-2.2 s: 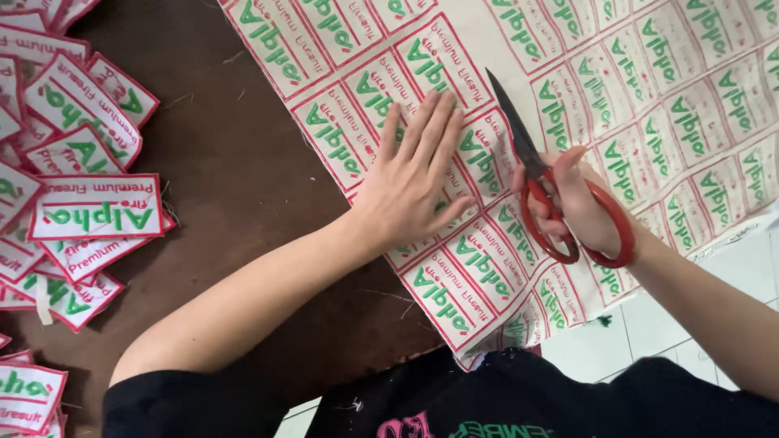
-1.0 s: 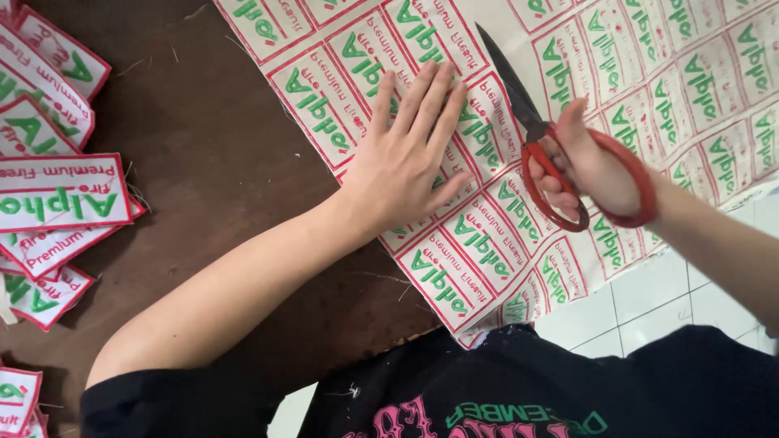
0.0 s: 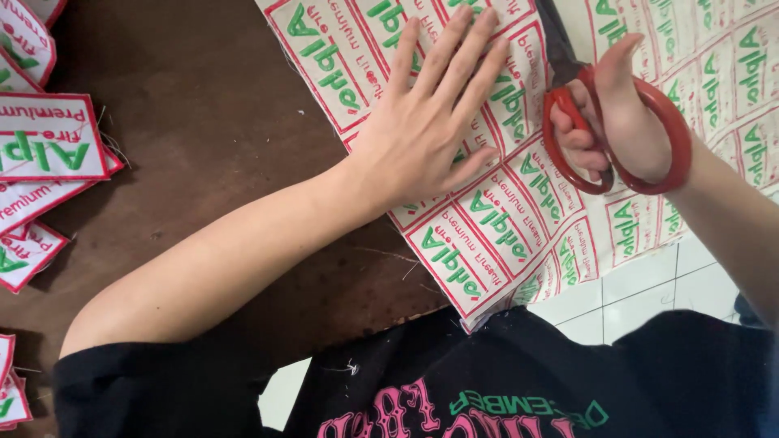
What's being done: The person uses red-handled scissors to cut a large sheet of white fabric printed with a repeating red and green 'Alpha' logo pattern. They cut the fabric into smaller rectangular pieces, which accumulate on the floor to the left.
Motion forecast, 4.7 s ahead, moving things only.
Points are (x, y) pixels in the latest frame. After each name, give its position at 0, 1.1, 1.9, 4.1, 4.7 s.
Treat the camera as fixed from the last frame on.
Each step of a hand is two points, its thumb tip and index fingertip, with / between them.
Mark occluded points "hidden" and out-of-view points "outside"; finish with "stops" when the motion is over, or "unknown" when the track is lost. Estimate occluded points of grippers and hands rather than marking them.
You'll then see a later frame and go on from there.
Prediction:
red-handled scissors: (572, 80) (546, 28) outside outside outside
left hand: (501, 153)/(508, 38) (499, 161)/(506, 47) (475, 12)/outside unknown
right hand: (638, 36)/(571, 135) outside/(549, 84) outside/(541, 51) outside outside

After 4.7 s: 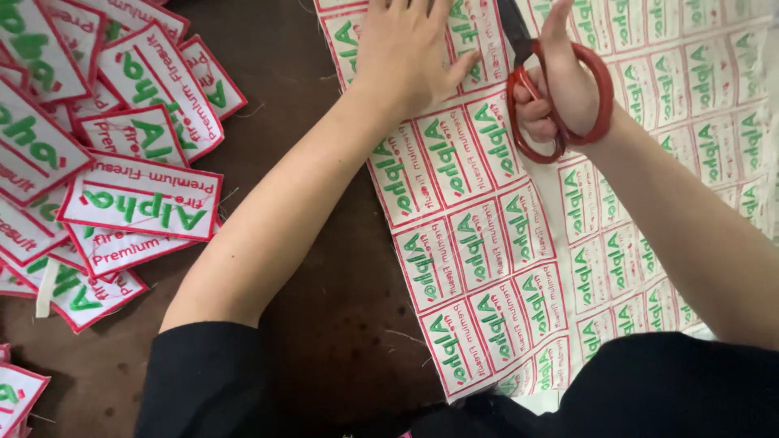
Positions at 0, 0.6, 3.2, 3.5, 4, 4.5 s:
red-handled scissors: (531, 58) (523, 17) hidden hidden outside outside
long logo-printed fabric strip: hidden (450, 170) (451, 163) (453, 166) (445, 145) (444, 149)
right hand: (569, 4)/(533, 96) outside/(516, 65) unknown

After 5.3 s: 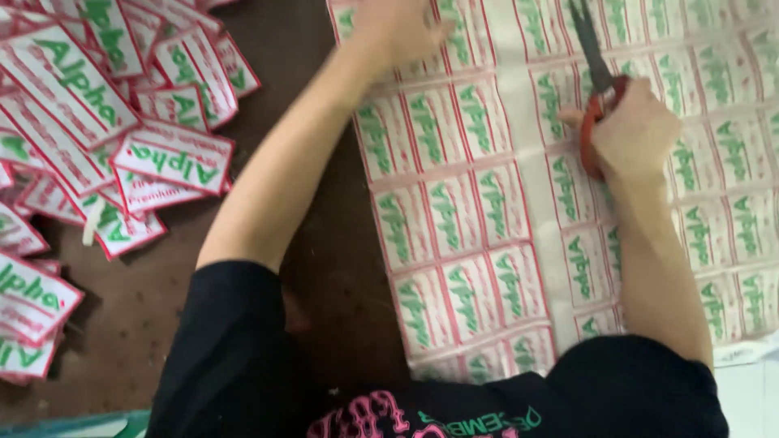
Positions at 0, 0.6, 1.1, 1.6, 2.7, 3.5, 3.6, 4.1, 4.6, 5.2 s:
red-handled scissors: (606, 97) (595, 101) (602, 100) (654, 104) (701, 151) (697, 146) (667, 190) (498, 299) (478, 287) (479, 287)
large logo-printed fabric sheet: (682, 158) (692, 174) (723, 134) outside (756, 155) (722, 139) (649, 198) stops
long logo-printed fabric strip: (438, 164) (451, 173) (453, 151) (436, 186) (444, 181) (427, 117) (422, 122) (413, 146) (408, 159) (409, 159)
left hand: (453, 31)/outside (344, 167)/(356, 162) (401, 133)/(378, 54) (451, 199)/(455, 142) (478, 371)/(502, 295) (423, 264)/(405, 196) (419, 272)/(399, 213) (395, 307)/(395, 274) (388, 302)/(393, 275) (390, 299)/(392, 275)
right hand: (555, 109)/(623, 102) (547, 114)/(621, 99) (573, 121)/(627, 111) (626, 123)/(675, 114) (668, 145)/(720, 160) (662, 148)/(702, 173) (646, 194)/(655, 214) (518, 291)/(515, 340) (486, 285)/(503, 317) (490, 284)/(508, 316)

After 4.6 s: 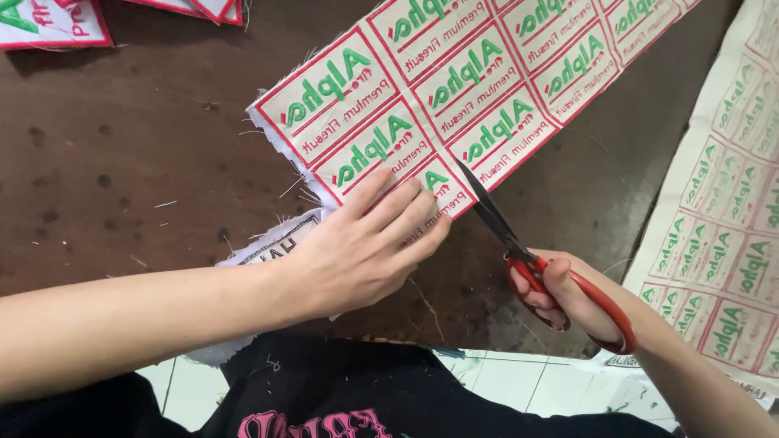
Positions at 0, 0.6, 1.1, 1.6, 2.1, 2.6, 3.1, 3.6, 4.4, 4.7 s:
red-handled scissors: (526, 260) (521, 260) (513, 252) (511, 244) (509, 248) (508, 239) (502, 229) (498, 223) (502, 221) (493, 224)
long logo-printed fabric strip: (493, 79) (496, 80) (491, 85) (495, 80) (502, 87) (506, 75) (501, 71) (501, 72) (511, 54) (508, 58)
left hand: (418, 246)/(442, 216) (424, 244)/(441, 216) (417, 248)/(437, 215) (412, 253)/(440, 213) (416, 249)/(415, 156) (421, 256)/(416, 151) (421, 256)/(413, 144) (420, 256)/(416, 146) (421, 275)/(438, 167) (412, 224)/(381, 98)
right hand: (560, 263)/(530, 298) (557, 262)/(531, 298) (547, 250)/(523, 290) (544, 242)/(518, 286) (508, 248)/(516, 275) (538, 236)/(501, 282) (534, 224)/(519, 271) (528, 221)/(517, 268) (533, 217)/(516, 265) (525, 221)/(503, 269)

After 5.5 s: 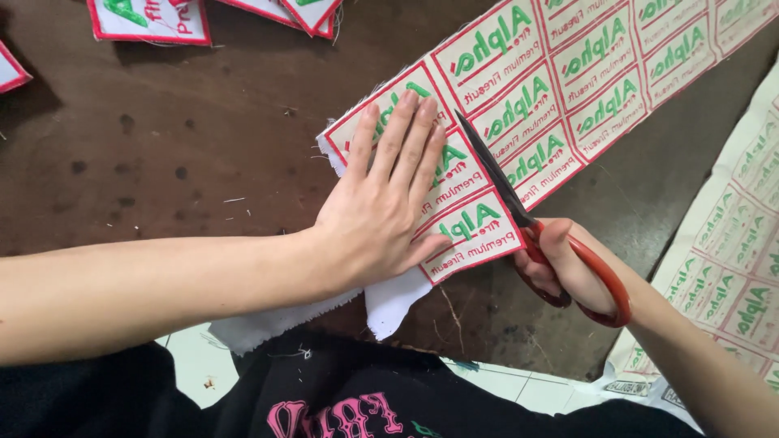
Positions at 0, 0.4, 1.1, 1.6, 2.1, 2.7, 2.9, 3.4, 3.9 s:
red-handled scissors: (528, 226) (524, 223) (514, 207) (512, 201) (504, 195) (503, 179) (502, 174) (499, 167) (511, 162)
long logo-printed fabric strip: (566, 97) (566, 94) (568, 86) (571, 79) (574, 76) (574, 62) (576, 65) (577, 53) (574, 63)
right hand: (559, 223)/(530, 272) (556, 217)/(537, 273) (537, 200)/(543, 263) (526, 188)/(537, 244) (518, 178)/(473, 231) (526, 159)/(528, 228) (524, 152)/(518, 216) (518, 138)/(523, 208) (522, 133)/(531, 211)

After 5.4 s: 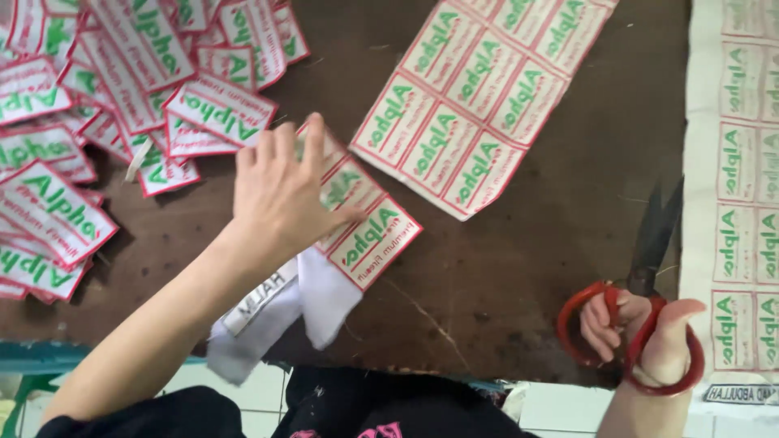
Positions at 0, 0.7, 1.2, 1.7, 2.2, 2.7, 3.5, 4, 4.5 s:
red-handled scissors: (635, 292) (665, 288) (656, 287) (666, 289) (674, 295) (666, 297) (678, 304) (678, 295) (673, 295)
long logo-printed fabric strip: (481, 85) (481, 85) (487, 93) outside (538, 124) (498, 114) (614, 162) (622, 150) (622, 150)
three-logo fabric piece with white tail: (347, 207) (390, 45) outside stops
right hand: (694, 306)/(602, 328) (702, 305)/(617, 318) (697, 294)/(604, 310) (683, 298)/(612, 314) (679, 292)/(621, 316) (652, 286)/(610, 311) (650, 293)/(614, 324) (641, 285)/(614, 313) (640, 287)/(609, 308)

